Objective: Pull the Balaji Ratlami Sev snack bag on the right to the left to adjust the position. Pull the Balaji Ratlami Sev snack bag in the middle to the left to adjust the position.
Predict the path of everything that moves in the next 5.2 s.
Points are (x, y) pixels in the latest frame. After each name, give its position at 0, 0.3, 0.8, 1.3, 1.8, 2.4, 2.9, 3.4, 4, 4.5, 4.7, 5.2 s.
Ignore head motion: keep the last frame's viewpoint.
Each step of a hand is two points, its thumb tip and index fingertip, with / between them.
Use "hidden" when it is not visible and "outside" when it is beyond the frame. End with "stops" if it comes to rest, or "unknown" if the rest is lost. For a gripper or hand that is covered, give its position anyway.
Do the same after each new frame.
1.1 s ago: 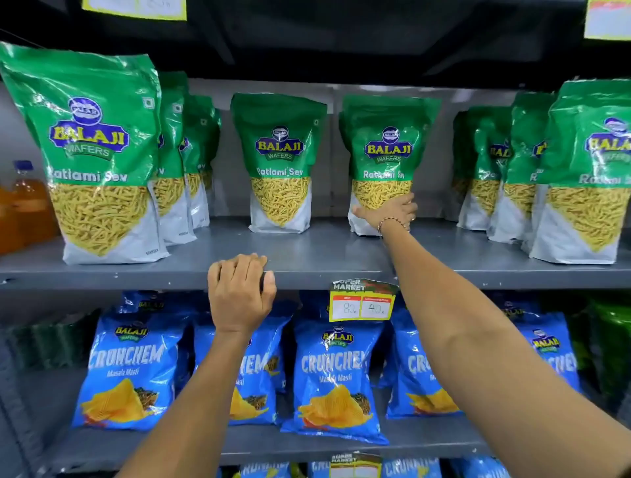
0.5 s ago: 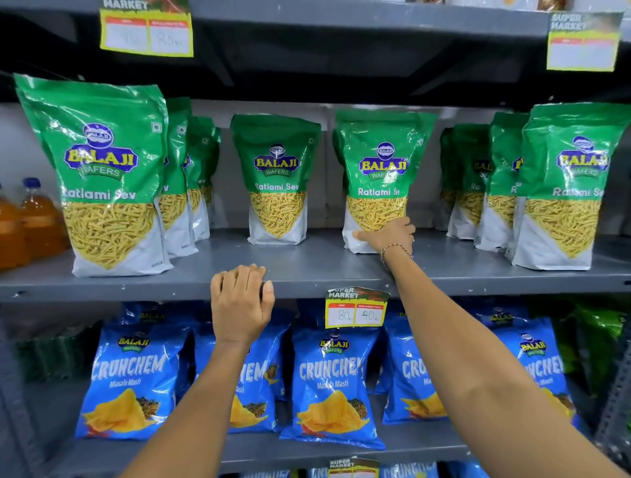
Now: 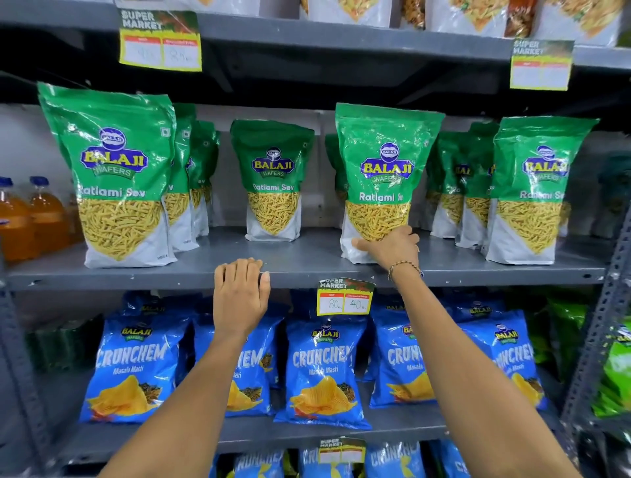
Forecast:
green Balaji Ratlami Sev bag: (384, 182) (392, 181) (397, 181) (391, 182) (388, 182) stops
green Balaji Ratlami Sev bag: (273, 179) (273, 179) (273, 179) (273, 179) (273, 179) (273, 179) (273, 179) (272, 178) (268, 180) (261, 180) stops
left hand: (262, 269)/(254, 266) (262, 271)/(254, 267) (262, 272)/(254, 267) (262, 272)/(255, 267) (263, 272)/(255, 268) (263, 272)/(257, 268) (195, 273)/(197, 263) (195, 271)/(195, 262) (195, 272)/(195, 263) stops
right hand: (353, 240)/(400, 234) (359, 244)/(410, 237) (361, 245)/(414, 239) (358, 242)/(410, 237) (355, 240)/(406, 234) (373, 216)/(397, 215) (278, 218)/(287, 225) (247, 218)/(301, 212) (245, 225)/(294, 215) (236, 238)/(291, 225) (233, 241)/(293, 226) (230, 243)/(291, 229)

